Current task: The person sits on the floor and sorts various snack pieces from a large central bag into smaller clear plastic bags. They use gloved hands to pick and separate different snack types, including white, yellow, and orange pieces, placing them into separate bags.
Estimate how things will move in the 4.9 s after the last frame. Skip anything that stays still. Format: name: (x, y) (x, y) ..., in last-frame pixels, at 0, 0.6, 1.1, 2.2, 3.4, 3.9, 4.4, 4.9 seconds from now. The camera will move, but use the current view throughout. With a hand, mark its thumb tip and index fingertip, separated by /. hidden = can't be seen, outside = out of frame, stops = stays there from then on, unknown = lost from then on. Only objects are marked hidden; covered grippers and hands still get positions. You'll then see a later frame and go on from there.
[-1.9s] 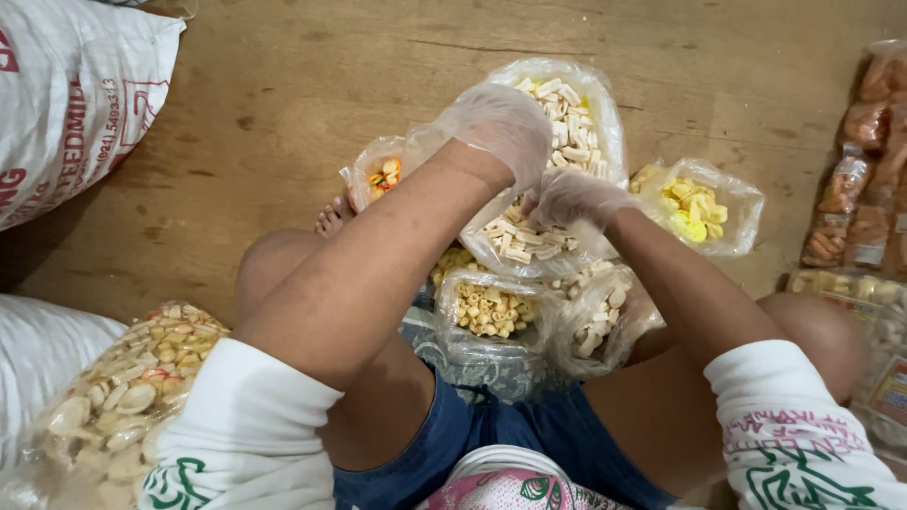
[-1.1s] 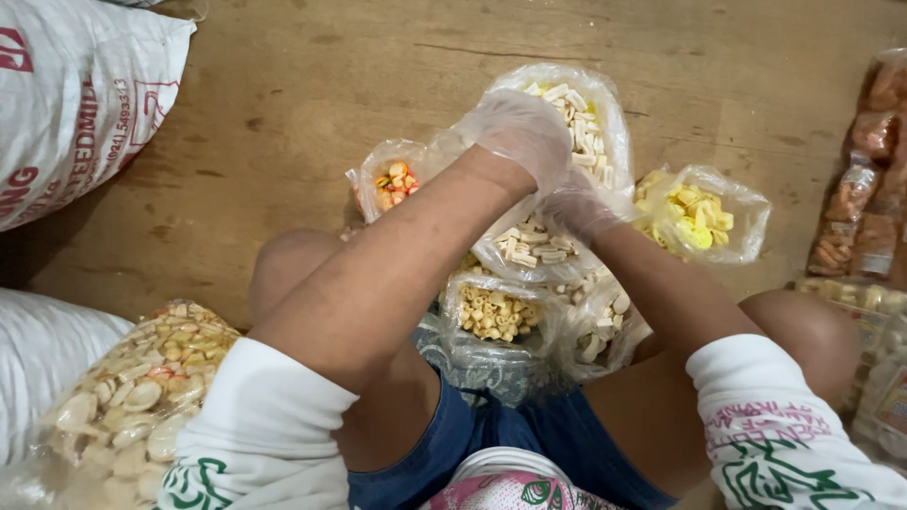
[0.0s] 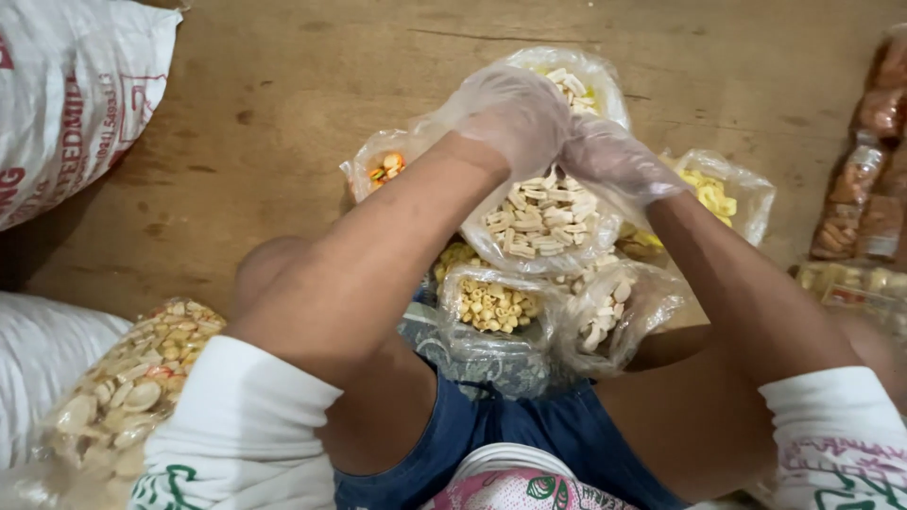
left hand: (589, 154)/(530, 116) (575, 163)/(570, 137) (536, 314)/(519, 329) (524, 181)/(516, 204) (543, 318)/(528, 308) (527, 278)/(510, 291) (496, 122)/(497, 136) (501, 132)/(506, 138)
right hand: (539, 133)/(539, 160) (589, 169)/(592, 157) (527, 208)/(546, 201) (537, 198)/(542, 200) (679, 210)/(673, 210) (623, 193)/(613, 199) (554, 147)/(543, 136) (543, 145)/(535, 144)

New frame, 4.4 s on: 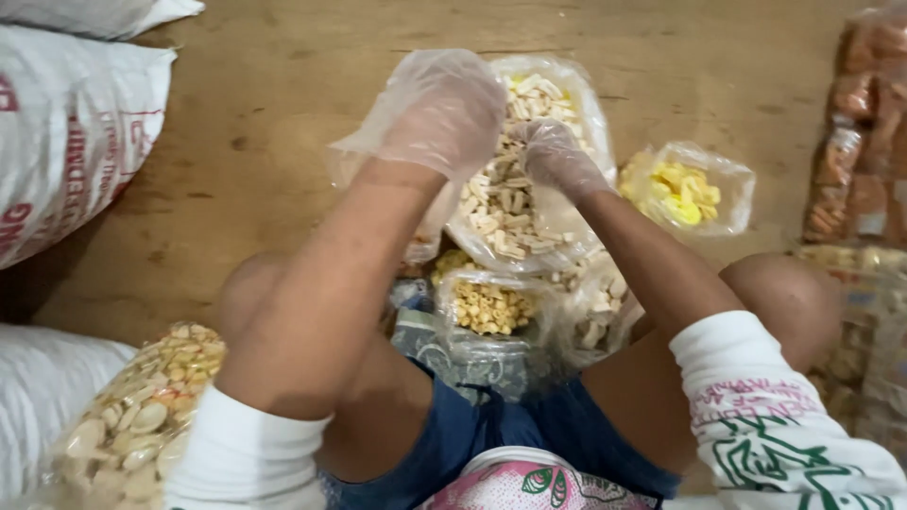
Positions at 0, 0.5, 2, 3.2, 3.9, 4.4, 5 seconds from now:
left hand: (462, 130)/(466, 143) (469, 139)/(475, 144) (563, 128)/(561, 142) (486, 220)/(481, 231) (483, 169)/(489, 188) (513, 152)/(508, 169) (560, 243)/(542, 262)
right hand: (529, 152)/(517, 143) (517, 151)/(509, 151) (606, 150)/(600, 147) (520, 165)/(515, 176) (504, 168)/(510, 175) (519, 177)/(513, 167) (621, 231)/(607, 224)

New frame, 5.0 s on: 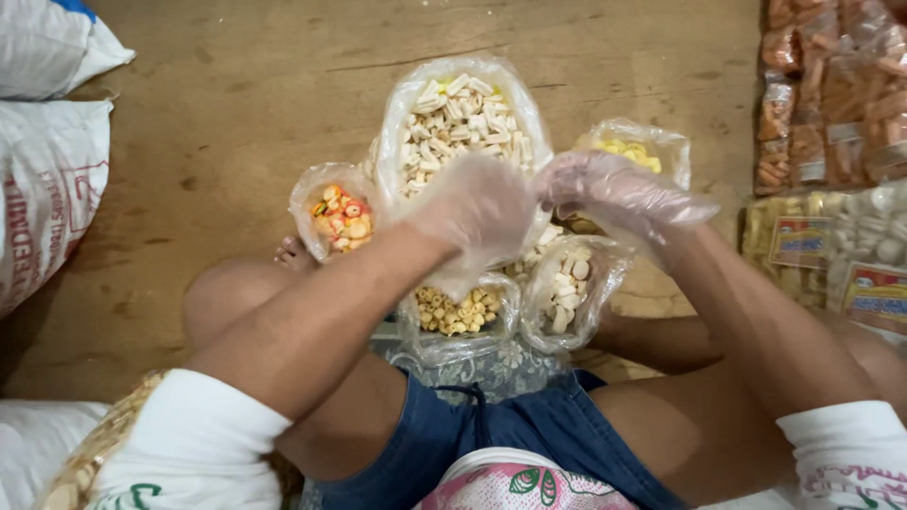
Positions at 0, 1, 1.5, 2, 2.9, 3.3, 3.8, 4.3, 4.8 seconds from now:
left hand: (507, 214)/(492, 235) (434, 147)/(435, 168) (414, 125)/(420, 148) (419, 128)/(426, 151) (486, 305)/(466, 317) (450, 290)/(448, 305) (400, 202)/(410, 226) (414, 189)/(425, 209) (403, 189)/(415, 207)
right hand: (560, 191)/(545, 186) (504, 170)/(503, 165) (484, 146)/(481, 122) (472, 152)/(470, 125) (493, 288)/(494, 303) (477, 231)/(466, 226) (460, 161)/(460, 156) (435, 164)/(440, 161) (430, 172)/(431, 172)

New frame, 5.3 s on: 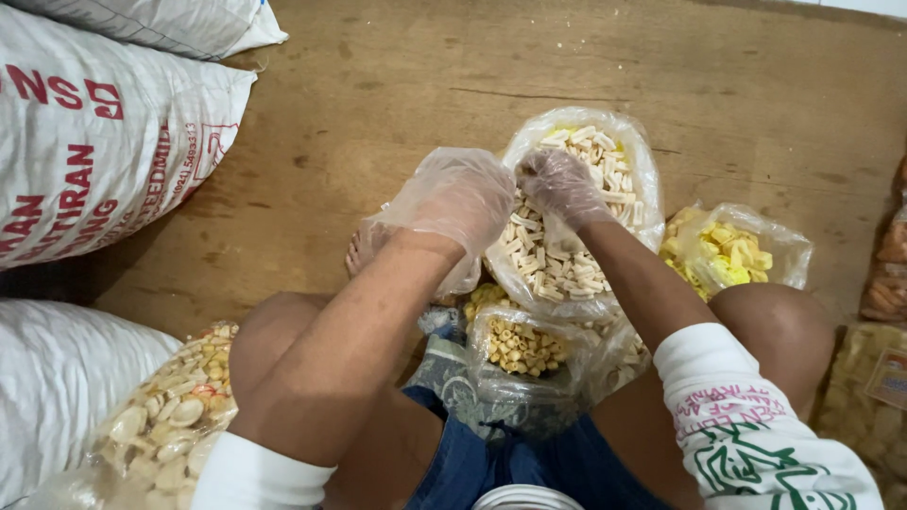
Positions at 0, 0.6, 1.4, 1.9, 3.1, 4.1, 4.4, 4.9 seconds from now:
left hand: (482, 194)/(489, 213) (546, 191)/(552, 206) (505, 199)/(497, 215) (506, 258)/(503, 250) (547, 316)/(541, 321) (507, 311)/(506, 310) (487, 271)/(487, 272) (464, 222)/(464, 226)
right hand: (517, 181)/(516, 173) (578, 206)/(577, 209) (598, 225)/(579, 203) (548, 184)/(558, 192) (573, 311)/(576, 313) (564, 249)/(552, 241) (531, 194)/(522, 186) (508, 186)/(514, 184)

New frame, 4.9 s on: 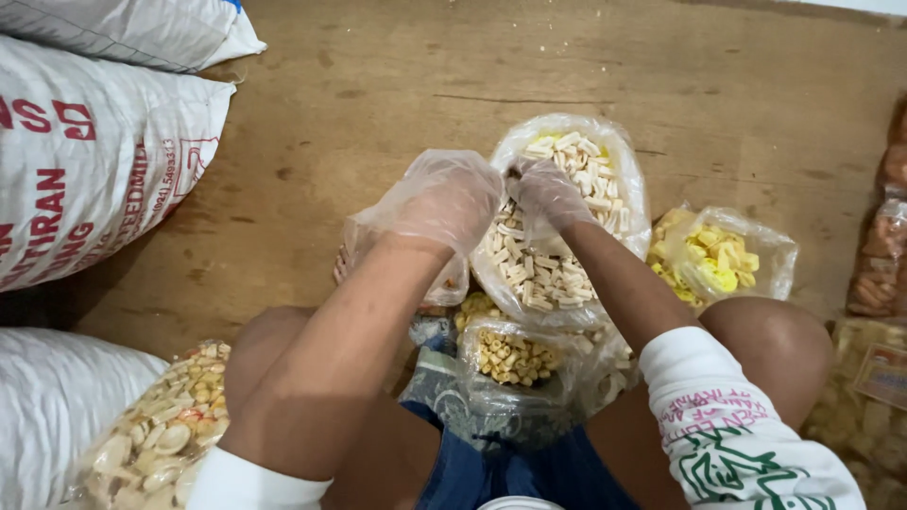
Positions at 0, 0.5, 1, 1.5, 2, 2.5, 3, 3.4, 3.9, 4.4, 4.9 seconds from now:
left hand: (457, 221)/(457, 224) (476, 189)/(473, 195) (487, 184)/(480, 189) (530, 181)/(519, 197) (617, 245)/(587, 230) (535, 351)/(524, 353) (521, 190)/(510, 203) (516, 170)/(506, 176) (537, 229)/(524, 251) (528, 246)/(503, 249) (529, 248)/(515, 245)
right hand: (499, 184)/(506, 181) (514, 188)/(522, 185) (512, 198)/(530, 206) (555, 185)/(549, 205) (606, 210)/(592, 230) (619, 231)/(613, 218) (543, 219)/(533, 188) (525, 167)/(515, 186) (506, 172)/(519, 179) (508, 181)/(517, 185) (524, 176)/(521, 183)

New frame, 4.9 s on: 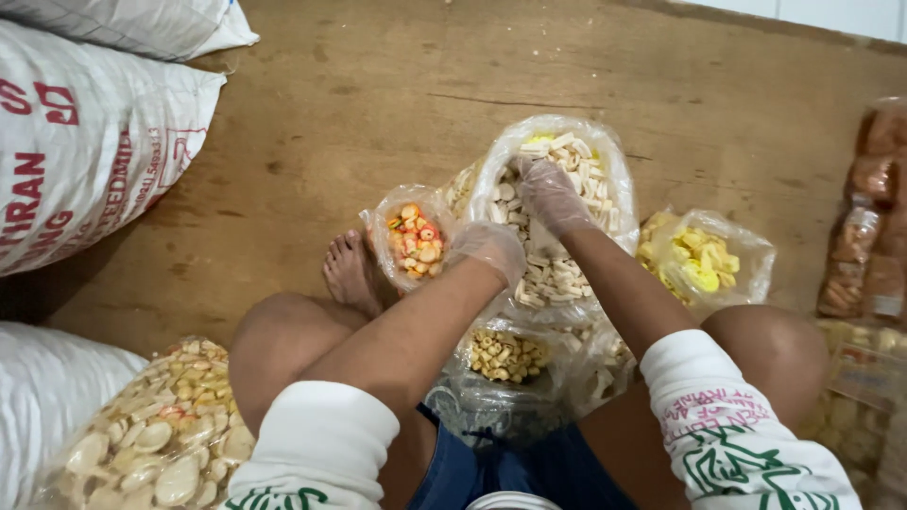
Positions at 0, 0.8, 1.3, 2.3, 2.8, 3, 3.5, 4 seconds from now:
large clear bag of white snack sticks: (551, 218) (551, 218) (551, 218) (551, 218) (551, 218) (551, 218) (551, 218) (537, 253)
left hand: (518, 252)/(504, 249) (515, 264)/(505, 258) (546, 183)/(535, 189) (514, 377)/(492, 366) (483, 398)/(475, 389) (484, 399)/(469, 394) (473, 345)/(463, 355) (469, 299)/(461, 306)
right hand: (514, 181)/(510, 188) (520, 179)/(524, 186) (545, 171)/(556, 196) (544, 363)/(526, 353) (524, 401)/(523, 414) (521, 406)/(521, 412) (535, 369)/(519, 355) (541, 289)/(541, 276)

